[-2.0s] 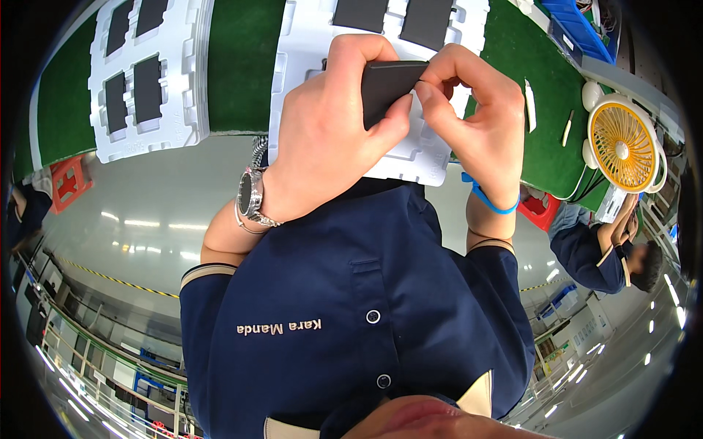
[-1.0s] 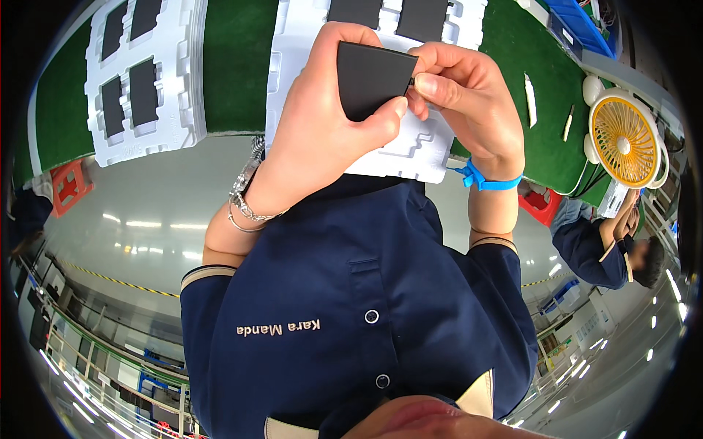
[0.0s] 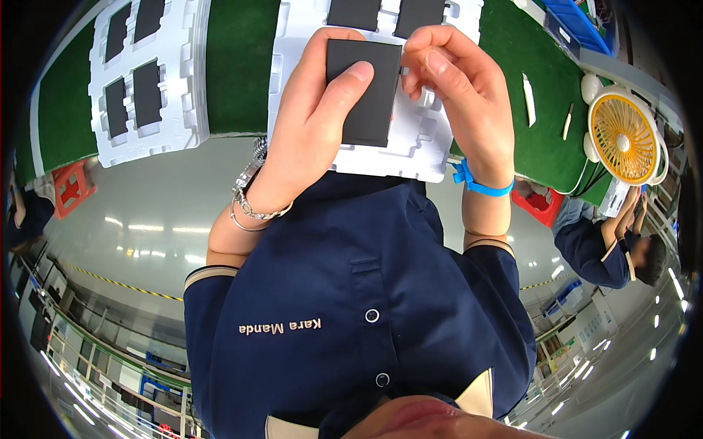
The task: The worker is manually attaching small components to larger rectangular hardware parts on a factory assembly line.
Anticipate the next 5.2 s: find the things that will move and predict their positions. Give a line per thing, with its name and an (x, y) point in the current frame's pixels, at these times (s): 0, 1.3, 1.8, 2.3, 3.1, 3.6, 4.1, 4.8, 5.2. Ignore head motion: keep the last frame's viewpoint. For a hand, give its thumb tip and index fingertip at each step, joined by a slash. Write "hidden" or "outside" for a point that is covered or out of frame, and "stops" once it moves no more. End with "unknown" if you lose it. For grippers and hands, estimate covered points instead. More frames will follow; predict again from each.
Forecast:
black rectangular battery: (364, 92) (403, 107) (315, 71) (144, 95) stops
white plastic tray: (371, 60) (374, 51) (277, 9) (147, 55) (131, 57) stops
black rectangular battery: hidden hidden hidden (347, 1) (330, 53) (345, 66) (358, 76) (350, 74) (343, 72)
left hand: (367, 68)/(367, 50) (287, 72)/(270, 42) (165, 81)/(153, 43) (97, 111)/(88, 105) (306, 39)/(346, 30) (374, 80)/(349, 41) (379, 84)/(356, 48) (375, 86)/(346, 41) (370, 93)/(347, 51)
right hand: (423, 61)/(405, 49) (447, 67)/(440, 62) (494, 55)/(485, 46) (347, 21)/outside (360, 86)/(356, 68) (392, 70)/(391, 57) (397, 74)/(400, 71) (391, 63)/(390, 66) (392, 67)/(379, 74)

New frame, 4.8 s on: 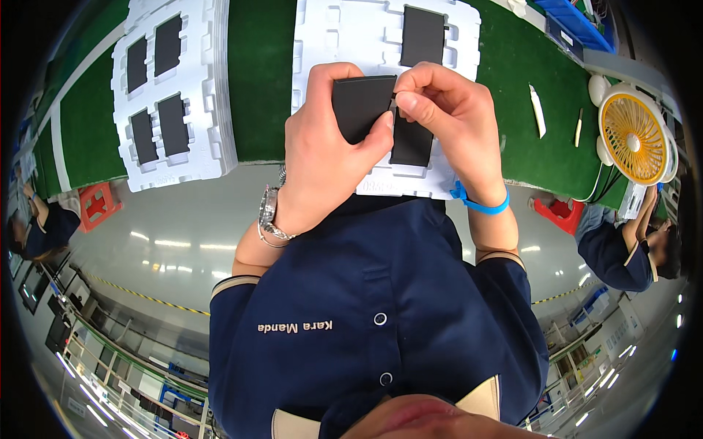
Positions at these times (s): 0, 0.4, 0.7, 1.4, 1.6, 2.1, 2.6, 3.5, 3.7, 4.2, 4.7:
black rectangular battery: (362, 108) (356, 106) (352, 104) (354, 106) (348, 99) (369, 102) (362, 103) (372, 104) (369, 105) (355, 85) (363, 29)
left hand: (386, 117)/(356, 77) (382, 124)/(359, 85) (385, 121)/(360, 83) (347, 91)/(364, 73) (337, 78)/(347, 61) (372, 81)/(371, 65) (361, 80)/(364, 65) (366, 79)/(370, 68) (367, 83)/(363, 69) (357, 61)/(352, 45) (362, 11)/outside
right hand: (399, 95)/(399, 97) (399, 100)/(389, 106) (399, 94)/(387, 98) (426, 82)/(408, 88) (439, 78)/(432, 73) (406, 97)/(408, 99) (404, 95)/(406, 103) (408, 97)/(401, 103) (416, 84)/(412, 84) (428, 62)/(425, 58) (438, 51)/(431, 30)

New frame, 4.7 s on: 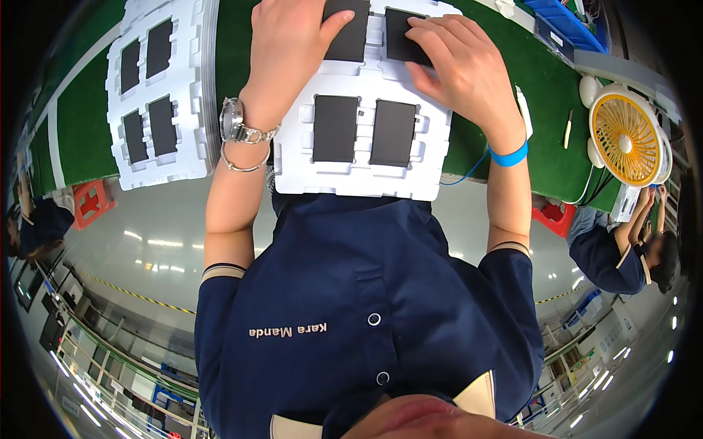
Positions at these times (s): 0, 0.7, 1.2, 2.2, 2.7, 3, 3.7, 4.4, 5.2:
black rectangular battery: (408, 36) (347, 72) (355, 83) (361, 110) (409, 40) (390, 43) stops
black rectangular battery: (335, 128) (335, 128) (335, 128) (335, 128) (335, 128) (335, 128) (327, 109) (353, 108) (365, 112)
left hand: (344, 13)/outside (380, 84)/(374, 42) (381, 98)/(358, 52) (375, 94)/(374, 75) (321, 86)/(317, 62) (313, 83)/(309, 64) (327, 89)/(343, 75) (372, 119)/(350, 76) (375, 118)/(355, 79)
right hand: (420, 52)/(412, 30) (410, 81)/(408, 59) (398, 83)/(399, 79) (391, 75)/(379, 56) (431, 17)/(424, 6) (363, 115)/(345, 67) (362, 141)/(360, 122) (384, 107)/(388, 100) (393, 107)/(394, 104)

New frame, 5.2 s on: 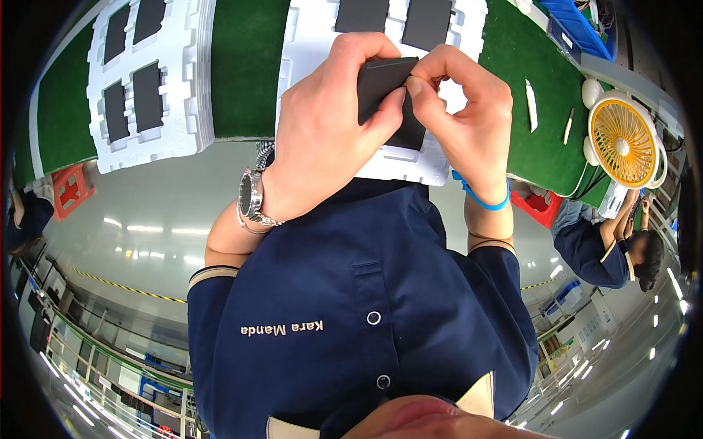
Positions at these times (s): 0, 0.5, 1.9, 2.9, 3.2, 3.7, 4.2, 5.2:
black rectangular battery: (383, 88) (373, 75) (358, 83) (363, 98) (350, 89) (347, 105) (349, 140) hidden
black rectangular battery: (408, 126) (408, 126) (408, 126) (408, 126) (406, 113) (424, 88) (354, 83) (378, 94)
left hand: (397, 95)/(383, 51) (397, 82)/(372, 37) (366, 55)/(362, 40) (358, 72)/(359, 55) (349, 80)/(341, 58) (342, 89)/(343, 61) (370, 68)/(374, 44) (395, 105)/(380, 63)
right hand: (418, 85)/(421, 83) (407, 70)/(414, 64) (419, 60)/(403, 62) (421, 105)/(425, 86) (417, 143)/(409, 94) (452, 97)/(451, 86) (419, 116)/(415, 96) (416, 98)/(419, 91)

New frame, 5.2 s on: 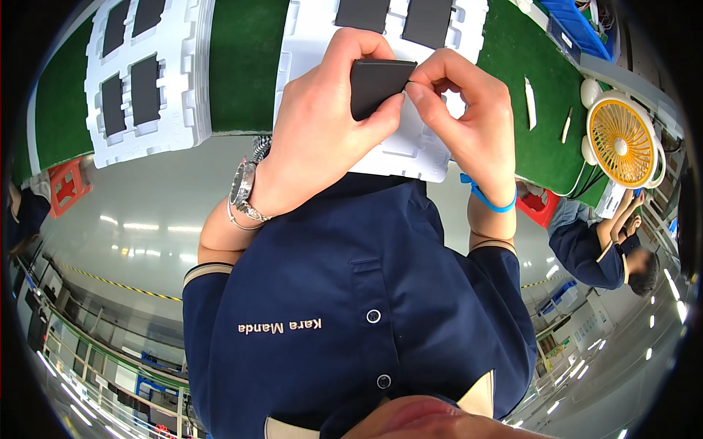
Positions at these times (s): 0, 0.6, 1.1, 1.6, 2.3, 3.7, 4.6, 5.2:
white plastic tray: (380, 59) (380, 59) (380, 59) (380, 59) (380, 59) (352, 30) (134, 55) (127, 49)
black rectangular battery: (361, 11) (361, 11) (361, 11) (361, 11) (361, 11) outside (112, 26) (112, 26)
black rectangular battery: (427, 21) (427, 21) (427, 21) (427, 21) (427, 21) outside (148, 5) (148, 5)
black rectangular battery: hidden hidden hidden hidden hidden (304, 85) (109, 105) (109, 105)
black rectangular battery: (378, 87) (377, 83) (385, 88) (372, 74) (367, 96) (385, 94) (142, 91) (142, 91)
black rectangular battery: hidden hidden hidden hidden hidden hidden outside (343, 31)
left hand: (395, 99)/(380, 57) (397, 96)/(379, 52) (401, 103)/(383, 58) (399, 90)/(371, 39) (385, 74)/(381, 50) (240, 77)/(222, 32) (96, 110)/(87, 108) (274, 55)/(325, 39)
right hand: (416, 92)/(419, 85) (418, 90)/(422, 86) (420, 92)/(425, 87) (414, 75)/(415, 68) (429, 68)/(406, 67) (498, 76)/(489, 62) (364, 26)/outside (389, 58)/(375, 42)

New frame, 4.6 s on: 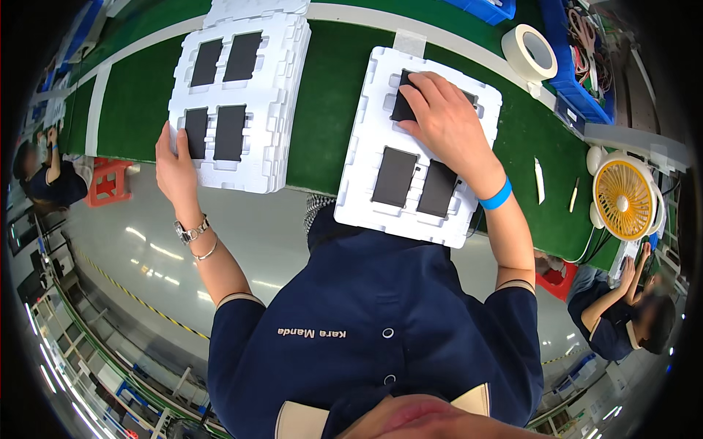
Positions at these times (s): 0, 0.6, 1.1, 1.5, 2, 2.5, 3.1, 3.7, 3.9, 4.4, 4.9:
black rectangular battery: (408, 97) (400, 130) (394, 149) (406, 160) (413, 167) (407, 159) (402, 159) (401, 165) (403, 167) (404, 170) (409, 172)
left hand: (180, 130)/(169, 124) (354, 140)/(386, 132) (418, 161)/(408, 139) (424, 167)/(411, 140) (424, 173)/(417, 148) (423, 166)/(411, 138) (416, 173)/(405, 142) (405, 144)/(412, 139) (413, 152)/(410, 143) (412, 155)/(412, 147) (414, 151)/(421, 148)
right hand: (411, 120)/(410, 91) (428, 152)/(420, 141) (438, 159)/(438, 143) (435, 162)/(437, 158) (440, 168)/(444, 166) (433, 159)/(438, 157) (431, 159)/(426, 161) (430, 164)/(427, 164) (427, 165)/(429, 168) (429, 169)/(429, 176) (427, 172)/(428, 180)

